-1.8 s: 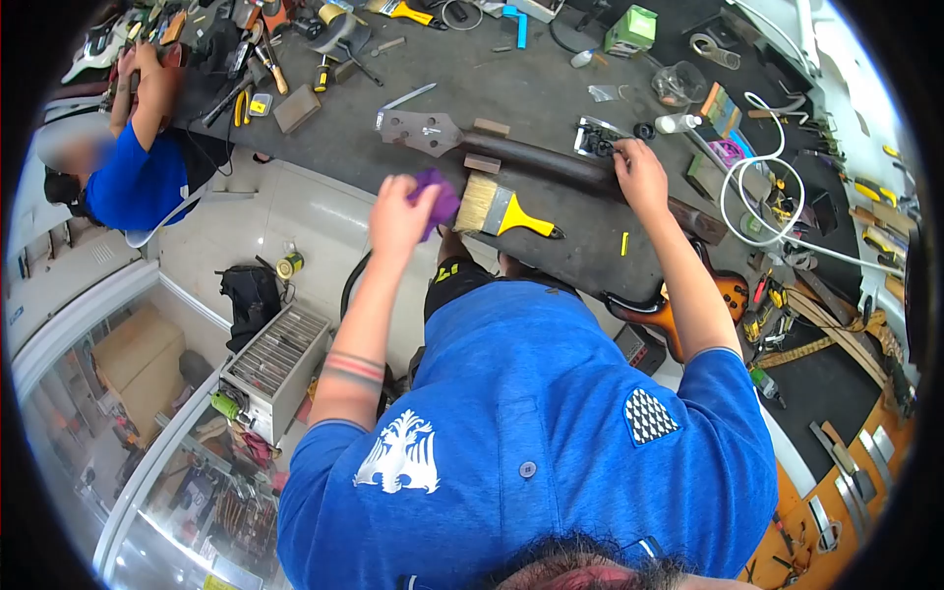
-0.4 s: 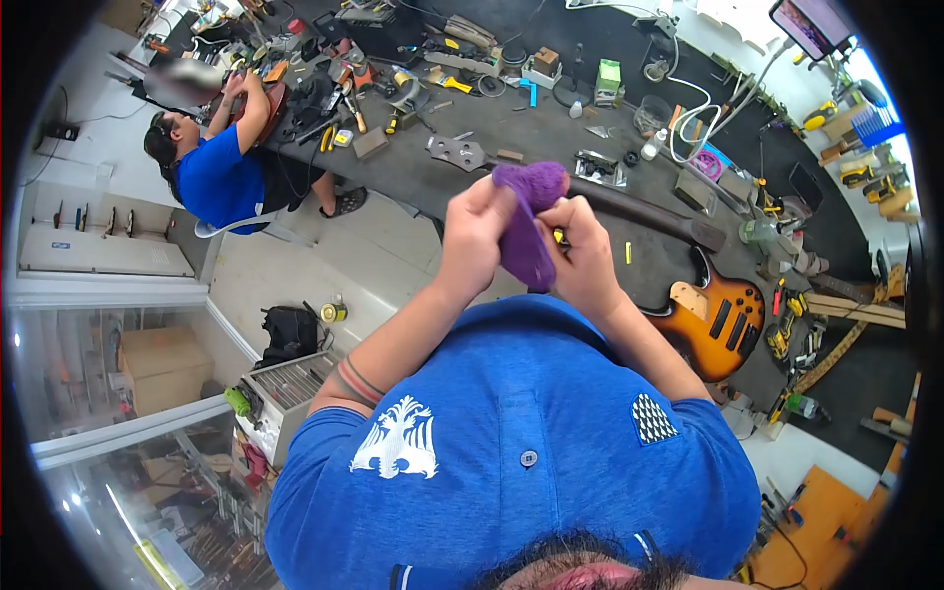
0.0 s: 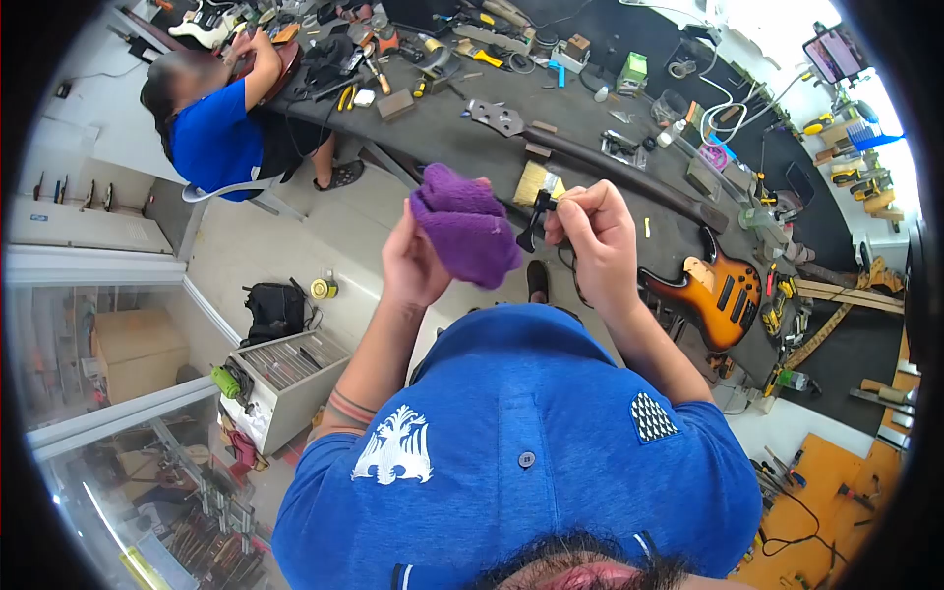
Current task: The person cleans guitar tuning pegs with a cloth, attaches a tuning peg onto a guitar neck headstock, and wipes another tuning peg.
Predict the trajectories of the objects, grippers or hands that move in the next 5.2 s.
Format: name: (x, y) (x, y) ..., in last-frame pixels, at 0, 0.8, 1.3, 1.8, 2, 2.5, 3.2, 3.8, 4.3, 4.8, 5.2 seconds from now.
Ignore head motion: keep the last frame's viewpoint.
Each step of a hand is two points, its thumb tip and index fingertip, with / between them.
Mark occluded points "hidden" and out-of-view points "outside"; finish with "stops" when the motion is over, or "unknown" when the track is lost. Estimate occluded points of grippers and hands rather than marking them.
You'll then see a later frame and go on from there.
purple cloth: (465, 226) (538, 203) (656, 147) (658, 127) (654, 130) (614, 85) (594, 80) (635, 101) (657, 85) (643, 91) (657, 89)
black tuning peg: (538, 215) (575, 174) (667, 118) (660, 97) (651, 93) (647, 90) (641, 85) (639, 95) (648, 97) (658, 99) (657, 100)
left hand: (407, 199)/(457, 175) (533, 169)/(558, 160) (664, 118)/(670, 128) (648, 99)/(653, 97) (645, 115)/(639, 95) (611, 93)/(612, 89) (578, 69)/(586, 63) (625, 77)/(635, 85) (664, 88)/(652, 79) (627, 76)/(630, 64) (659, 91)/(653, 82)
right hand: (566, 203)/(572, 211) (590, 187)/(611, 186) (668, 122)/(666, 108) (667, 108)/(664, 92) (661, 98)/(660, 87) (635, 103)/(636, 87) (651, 104)/(655, 87) (638, 104)/(642, 91) (642, 120)/(648, 89) (660, 107)/(663, 90) (651, 114)/(654, 93)

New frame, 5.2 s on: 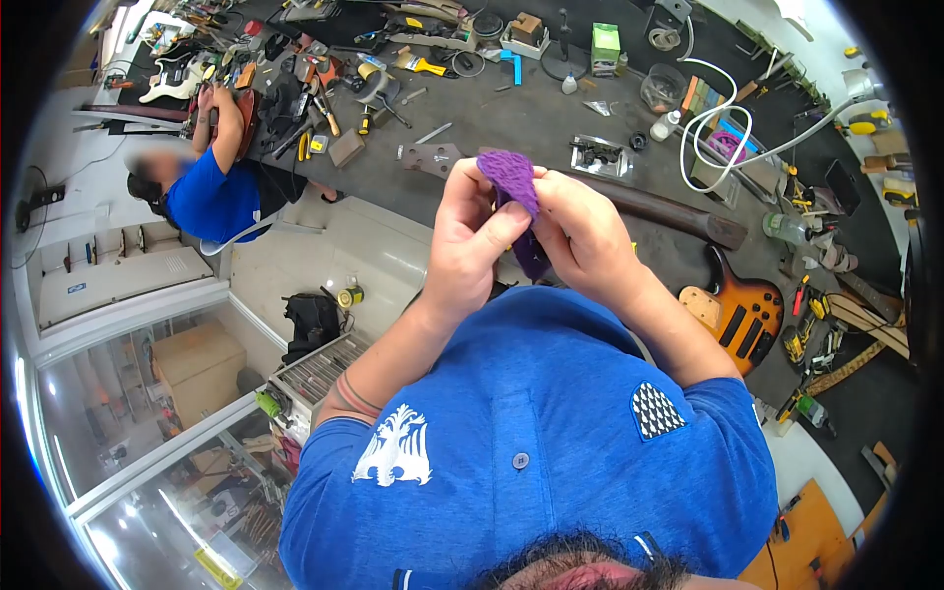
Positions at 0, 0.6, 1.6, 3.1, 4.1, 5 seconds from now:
purple cloth: (515, 195) (447, 203) (488, 217) (503, 224) (480, 265) (411, 341)
black tuning peg: (527, 204) (524, 210) (504, 230) hidden (503, 244) (329, 343)
left hand: (515, 201)/(511, 178) (383, 176)/(427, 163) (481, 200)/(486, 196) (500, 214)/(509, 216) (468, 217)/(469, 197) (327, 356)/(343, 348)
right hand: (528, 218)/(520, 191) (528, 223)/(532, 197) (507, 236)/(506, 211) (525, 228)/(524, 211) (511, 241)/(510, 230) (418, 291)/(401, 306)

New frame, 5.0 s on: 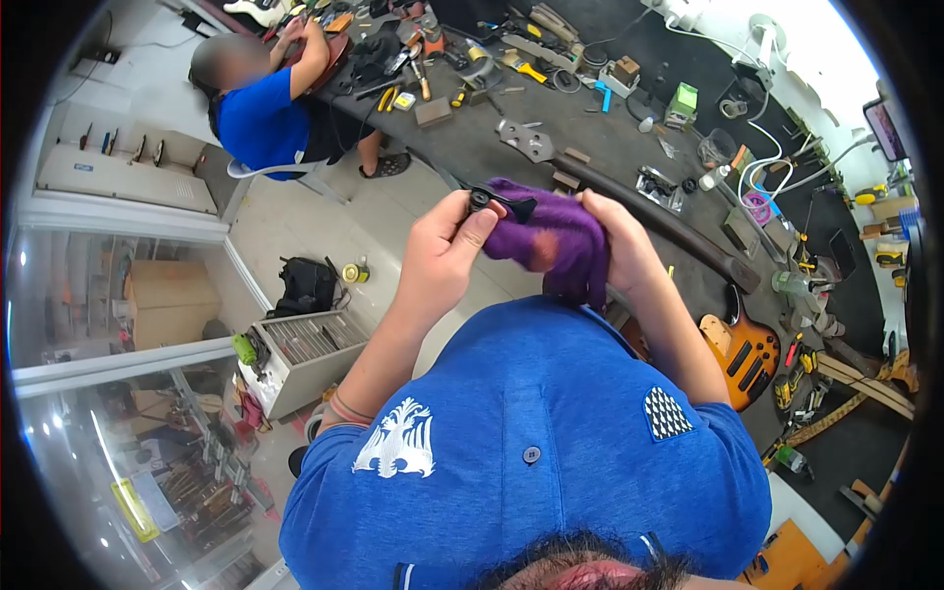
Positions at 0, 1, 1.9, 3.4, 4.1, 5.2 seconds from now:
purple cloth: (553, 240) (511, 352) (638, 206) (659, 181) (668, 181) (649, 195)
black tuning peg: (494, 202) (462, 338) (590, 194) (620, 166) (617, 159) (615, 186)
left hand: (491, 211)/(498, 217) (447, 335)/(457, 330) (590, 203)/(585, 211) (623, 167)/(620, 164) (623, 167)/(629, 176) (610, 198)/(611, 194)
right hand: (586, 190)/(556, 205) (470, 360)/(471, 338) (605, 217)/(600, 185) (629, 183)/(627, 156) (650, 185)/(645, 150) (623, 205)/(622, 185)

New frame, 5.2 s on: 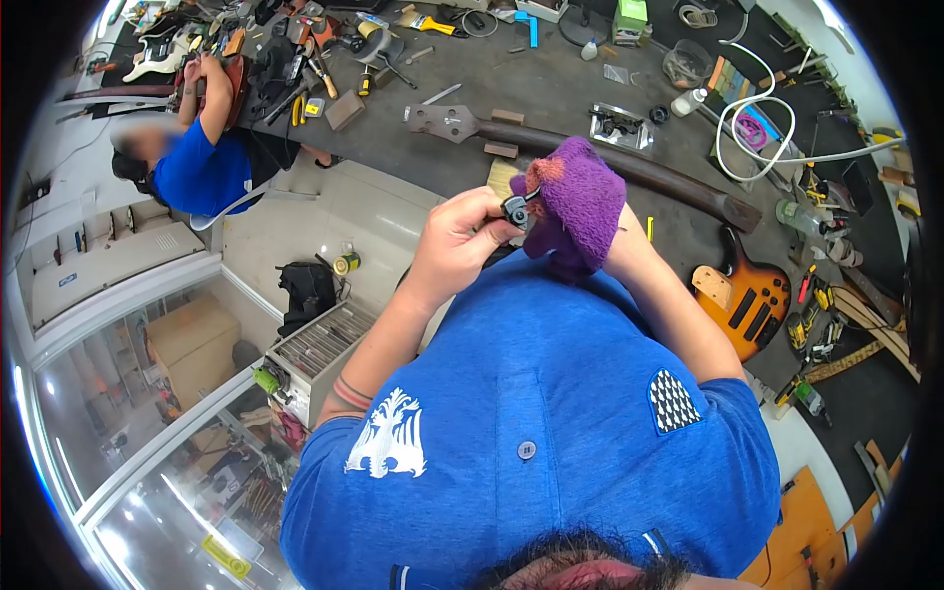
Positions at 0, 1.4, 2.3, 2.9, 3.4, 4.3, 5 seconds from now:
purple cloth: (572, 204) (572, 220) (573, 239) (587, 226) (593, 244) (587, 247) (583, 245)
black tuning peg: (518, 209) (531, 211) (536, 239) (522, 226) (524, 217) (522, 217) (525, 205)
left hand: (513, 228)/(512, 225) (529, 237)/(505, 245) (538, 268)/(506, 272) (526, 257)/(503, 269) (517, 240)/(519, 247) (517, 239)/(514, 237) (518, 232)/(517, 235)
right hand: (535, 231)/(533, 197) (532, 229)/(514, 184) (532, 258)/(514, 218) (543, 248)/(541, 197) (553, 260)/(540, 216) (553, 258)/(538, 215) (588, 190)/(549, 187)

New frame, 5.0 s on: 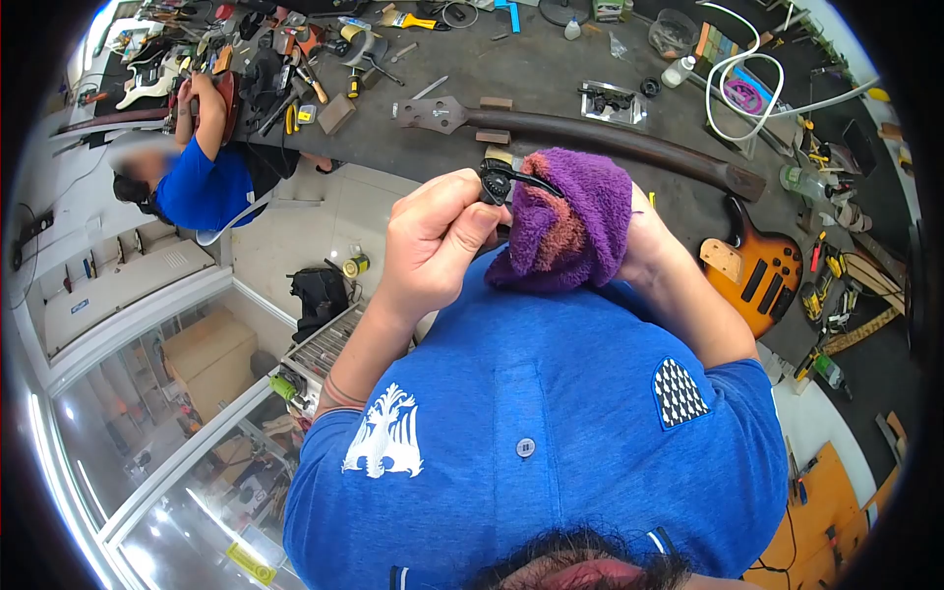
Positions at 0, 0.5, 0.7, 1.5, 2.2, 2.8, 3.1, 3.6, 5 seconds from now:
purple cloth: (569, 218) (566, 180) (563, 196) (587, 198) (582, 206) (598, 199) (571, 168) (577, 192) (573, 210)
black tuning peg: (501, 181) (492, 176) (509, 189) (492, 186) (491, 189) (506, 178) (511, 174) (516, 187) (507, 211)
left hand: (494, 208)/(498, 213) (486, 198)/(488, 232) (507, 210)/(496, 238) (480, 210)/(495, 210) (487, 214)/(507, 204) (499, 200)/(515, 195) (503, 190)/(506, 216) (514, 211)/(495, 229) (498, 235)/(488, 229)
right hand: (567, 160)/(528, 161) (540, 204)/(539, 160) (527, 211)/(519, 171) (532, 202)/(516, 169) (565, 234)/(580, 213) (552, 203)/(537, 170) (544, 203)/(543, 160) (532, 222)/(514, 166) (525, 230)/(517, 198)

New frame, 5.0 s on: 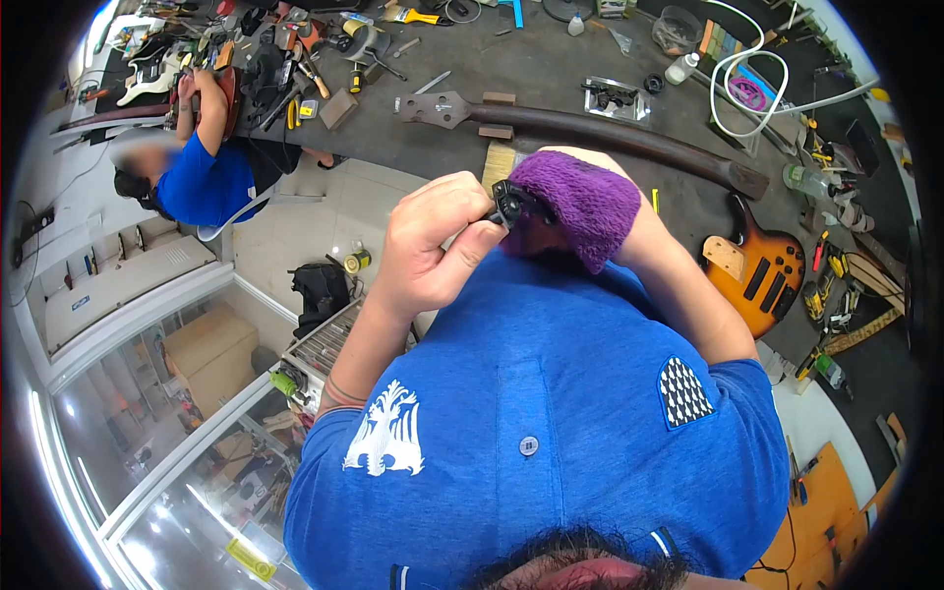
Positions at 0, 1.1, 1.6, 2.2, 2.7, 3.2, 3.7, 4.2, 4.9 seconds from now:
purple cloth: (578, 204) (539, 223) (539, 233) (542, 197) (573, 180) (544, 194) (509, 190) (500, 194) (462, 111)
black tuning peg: (512, 204) (478, 221) (471, 228) (470, 222) (399, 96) (406, 73) (409, 68) (410, 70) (394, 61)
left hand: (502, 228)/(492, 222) (482, 227)/(484, 228) (480, 234)/(476, 239) (500, 222)/(517, 205) (427, 103)/(427, 90) (439, 95)/(437, 88) (438, 97)/(434, 86) (433, 103)/(436, 87) (460, 148)/(484, 135)
right hand: (529, 224)/(522, 191) (511, 230)/(488, 179) (507, 241)/(487, 191) (526, 173)/(511, 144) (573, 145)/(566, 135) (556, 162)/(555, 159) (525, 165)/(525, 160) (519, 169)/(520, 166) (396, 141)/(380, 108)

